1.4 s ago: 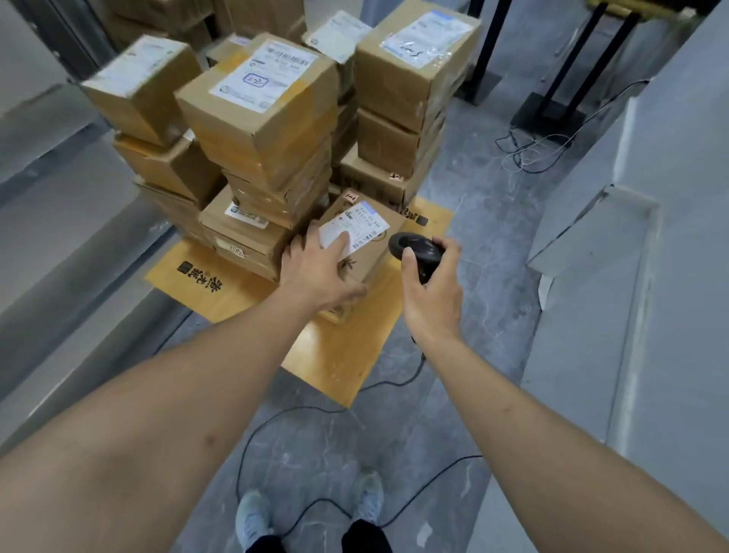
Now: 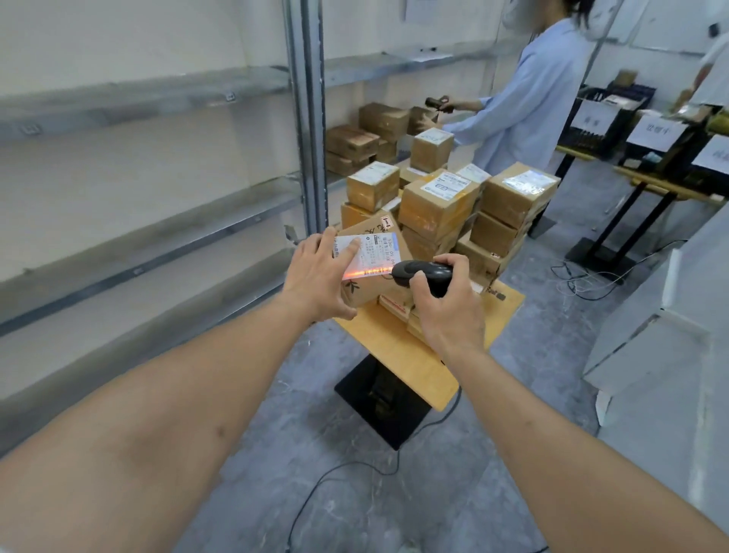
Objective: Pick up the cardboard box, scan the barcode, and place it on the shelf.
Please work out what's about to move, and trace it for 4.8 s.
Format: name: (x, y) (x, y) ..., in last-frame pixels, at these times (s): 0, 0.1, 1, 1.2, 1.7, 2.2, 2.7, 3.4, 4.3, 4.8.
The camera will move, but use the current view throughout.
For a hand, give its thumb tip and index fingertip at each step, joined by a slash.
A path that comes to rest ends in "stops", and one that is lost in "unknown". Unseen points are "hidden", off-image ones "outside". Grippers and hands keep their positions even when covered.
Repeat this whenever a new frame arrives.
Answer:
black handheld barcode scanner: (424, 275) (405, 271) (214, 214) (161, 210) outside outside outside outside outside outside
cardboard box with slanted label and leaf print: (369, 262) (352, 258) (162, 237) (108, 245) outside outside outside outside outside outside
left hand: (364, 311)/(356, 233) (349, 310)/(337, 228) (200, 266)/(121, 236) (149, 263)/(61, 249) outside outside outside outside outside outside
right hand: (418, 272)/(434, 262) (400, 269)/(416, 257) (206, 212)/(224, 201) (152, 208)/(169, 198) outside outside outside outside outside outside

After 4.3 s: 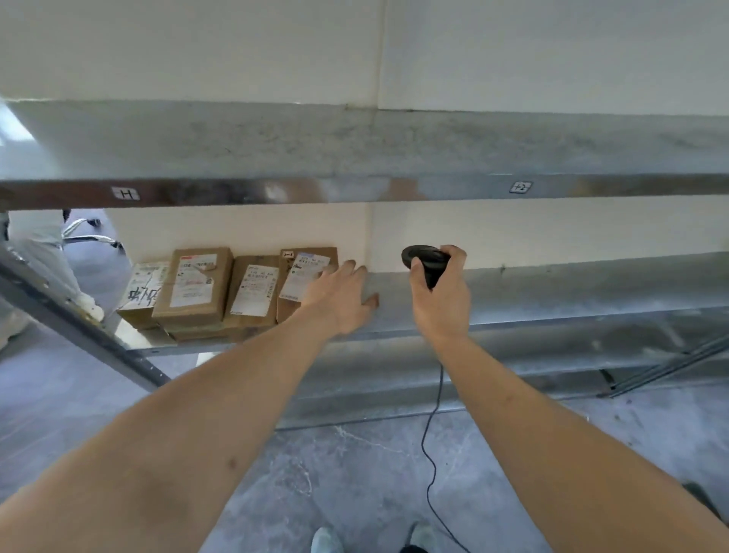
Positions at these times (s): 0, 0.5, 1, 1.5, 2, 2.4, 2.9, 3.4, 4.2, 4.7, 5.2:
black handheld barcode scanner: (426, 260) (690, 300) outside outside outside outside outside outside outside outside outside
left hand: (378, 294)/(362, 273) (579, 321)/(553, 292) outside outside outside outside outside outside outside outside outside
right hand: (421, 261)/(442, 249) (690, 295)/(720, 288) outside outside unknown

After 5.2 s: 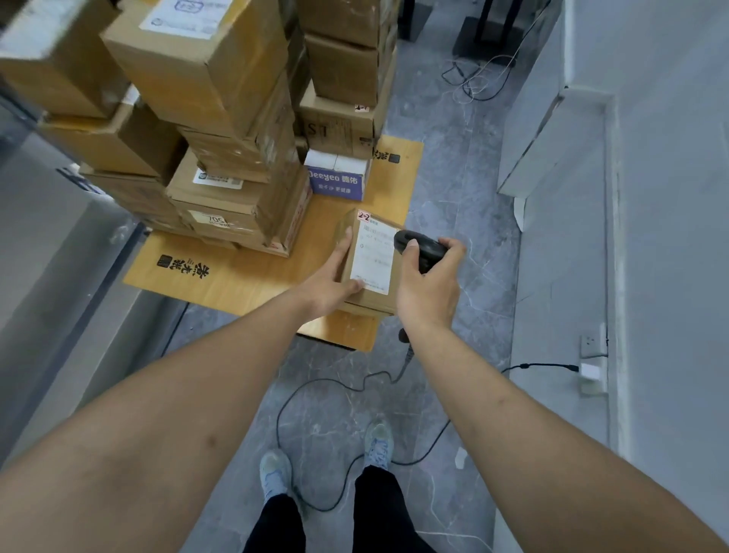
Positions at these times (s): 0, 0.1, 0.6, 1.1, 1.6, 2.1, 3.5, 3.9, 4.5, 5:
black handheld barcode scanner: (420, 247) (419, 252) (312, 283) outside outside outside outside outside outside outside
flat cardboard box with white label and red corner stickers: (372, 262) (369, 259) (287, 275) (31, 288) outside outside outside outside outside outside
left hand: (360, 284)/(347, 231) (358, 287)/(340, 230) (263, 325)/(215, 249) outside outside outside outside outside outside outside
right hand: (418, 242)/(435, 243) (417, 248)/(435, 248) (306, 282)/(342, 270) outside outside unknown

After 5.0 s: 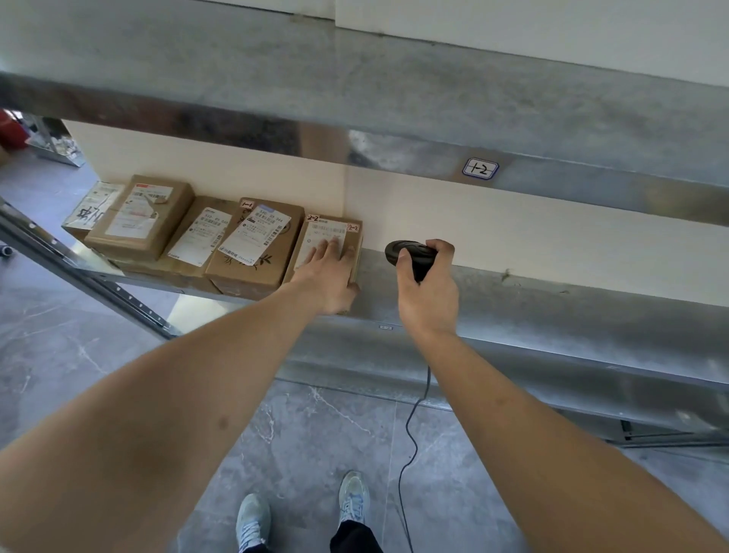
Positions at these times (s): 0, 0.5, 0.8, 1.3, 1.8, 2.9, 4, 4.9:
black handheld barcode scanner: (411, 257) (451, 302) (597, 500) hidden hidden hidden hidden hidden
left hand: (353, 282)/(346, 242) (378, 308)/(379, 266) (469, 432)/(477, 360) unknown
right hand: (408, 252)/(428, 245) (450, 296)/(482, 290) (607, 506)/(658, 494) unknown

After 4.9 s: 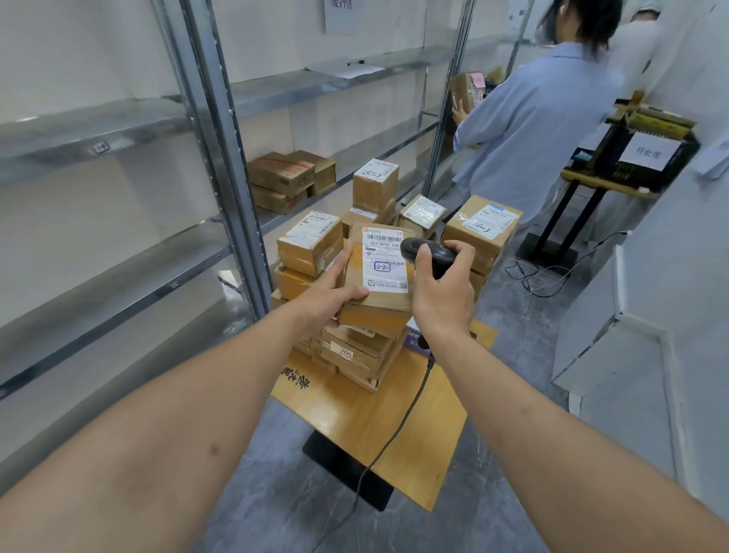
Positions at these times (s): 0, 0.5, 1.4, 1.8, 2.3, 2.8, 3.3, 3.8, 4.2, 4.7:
black handheld barcode scanner: (428, 254) (347, 258) outside outside outside outside outside outside outside outside
cardboard box with yellow tape and blue-circled label: (380, 274) (280, 297) outside outside outside outside outside outside outside outside
left hand: (370, 287)/(351, 238) (281, 330)/(244, 257) outside outside outside outside outside outside outside outside
right hand: (431, 248)/(446, 246) (348, 248)/(369, 240) outside outside outside outside outside outside outside outside

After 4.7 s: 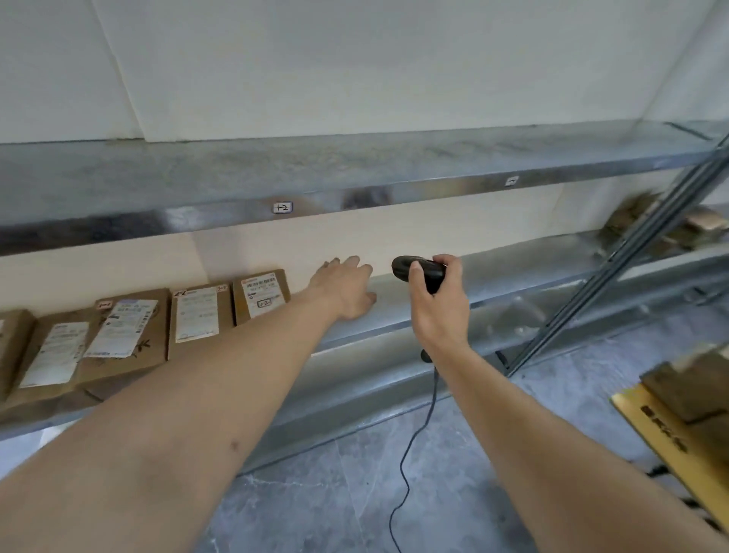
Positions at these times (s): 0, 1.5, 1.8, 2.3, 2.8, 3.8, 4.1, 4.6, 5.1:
black handheld barcode scanner: (419, 271) outside outside outside outside outside outside outside outside
left hand: (374, 294)/(364, 274) outside outside outside outside outside outside outside outside
right hand: (420, 263)/(432, 261) outside outside outside outside outside outside outside outside

